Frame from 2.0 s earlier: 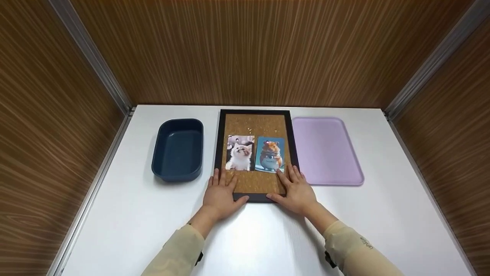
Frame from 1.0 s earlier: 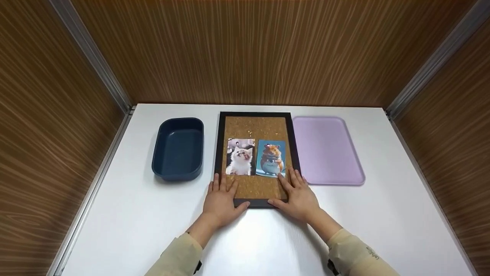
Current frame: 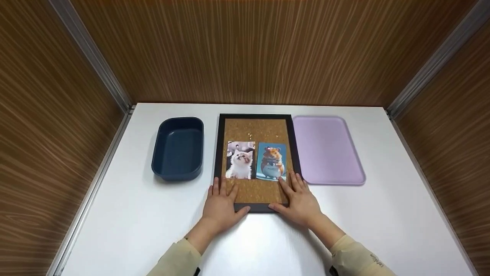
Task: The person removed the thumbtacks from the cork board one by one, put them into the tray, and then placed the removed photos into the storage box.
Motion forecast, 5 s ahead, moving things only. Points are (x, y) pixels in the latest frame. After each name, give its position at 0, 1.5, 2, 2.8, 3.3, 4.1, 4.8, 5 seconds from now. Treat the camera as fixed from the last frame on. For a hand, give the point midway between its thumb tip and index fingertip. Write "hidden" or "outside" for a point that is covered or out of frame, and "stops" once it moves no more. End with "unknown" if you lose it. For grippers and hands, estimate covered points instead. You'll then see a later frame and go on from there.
left hand: (247, 194) (247, 200) (247, 200) (248, 199) (247, 200) (251, 190) (276, 173) (277, 173)

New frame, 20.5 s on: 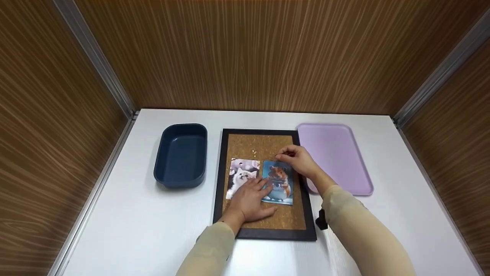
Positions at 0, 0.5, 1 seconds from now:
small metal thumbtack: (276, 157) (286, 155) (296, 156)
right hand: (281, 155) (291, 153) (301, 154)

